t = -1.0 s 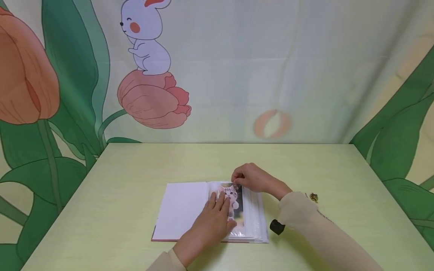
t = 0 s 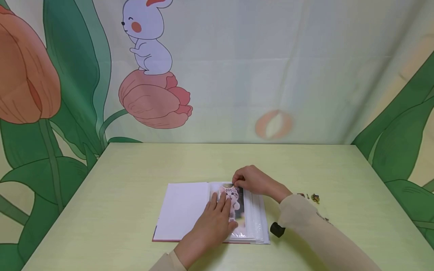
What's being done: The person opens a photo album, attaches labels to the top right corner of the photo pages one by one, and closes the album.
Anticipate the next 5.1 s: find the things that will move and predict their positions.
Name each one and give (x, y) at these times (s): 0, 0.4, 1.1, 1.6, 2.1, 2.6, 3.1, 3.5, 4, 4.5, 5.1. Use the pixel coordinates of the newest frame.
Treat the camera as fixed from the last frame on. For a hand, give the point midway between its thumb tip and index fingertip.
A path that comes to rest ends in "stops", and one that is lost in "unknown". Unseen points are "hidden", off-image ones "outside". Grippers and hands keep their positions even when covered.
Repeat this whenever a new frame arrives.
right hand: (227, 179) (227, 179) (227, 179) (236, 177) (231, 188) (234, 186) (232, 189) (235, 186) (236, 185) (234, 188) (237, 185)

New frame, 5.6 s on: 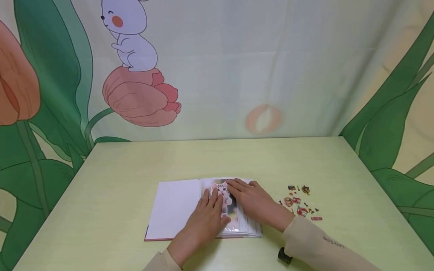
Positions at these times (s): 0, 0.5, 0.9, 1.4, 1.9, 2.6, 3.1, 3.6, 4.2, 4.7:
right hand: (226, 185) (229, 181) (225, 188) (225, 186) (228, 181) (233, 177) (235, 184) (232, 188) unknown

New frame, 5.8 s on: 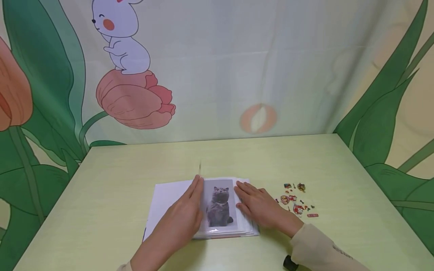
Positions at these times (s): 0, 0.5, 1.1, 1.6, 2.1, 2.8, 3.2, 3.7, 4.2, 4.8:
left hand: (197, 186) (180, 187) (168, 198) (173, 206) (175, 205) (178, 205) (186, 200) (202, 193) (218, 194) (240, 191)

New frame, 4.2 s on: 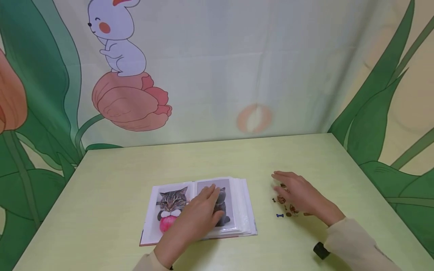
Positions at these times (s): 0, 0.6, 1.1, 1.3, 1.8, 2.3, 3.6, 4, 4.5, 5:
left hand: (216, 193) (237, 189) (256, 191) (261, 192) (267, 196) (269, 199) stops
right hand: (263, 176) (281, 173) (284, 175) (283, 176) (281, 179) (281, 180) (282, 179) (283, 179) (285, 177) (288, 173)

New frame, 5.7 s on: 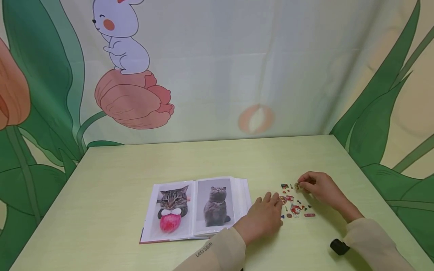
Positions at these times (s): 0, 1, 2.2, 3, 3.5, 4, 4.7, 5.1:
small yellow cartoon sticker: (298, 187) (299, 187) (268, 179) (243, 178) (227, 178) (209, 179) (194, 181) (191, 182)
right hand: (286, 178) (285, 179) (259, 172) (236, 171) (222, 172) (206, 174) (192, 173) (188, 173)

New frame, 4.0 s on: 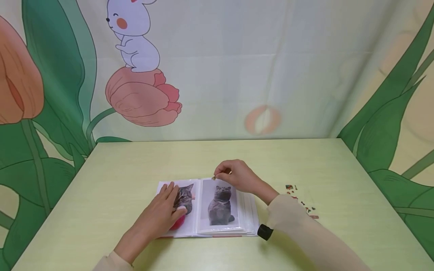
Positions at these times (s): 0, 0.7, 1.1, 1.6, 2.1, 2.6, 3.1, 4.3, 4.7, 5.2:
small yellow cartoon sticker: (214, 178) (200, 180) (197, 180) (191, 183) (191, 185) (191, 186) (190, 187) (192, 188) hidden hidden
right hand: (212, 173) (198, 172) (194, 171) (189, 175) (189, 174) (188, 175) (188, 176) (191, 174) (187, 189) (186, 192)

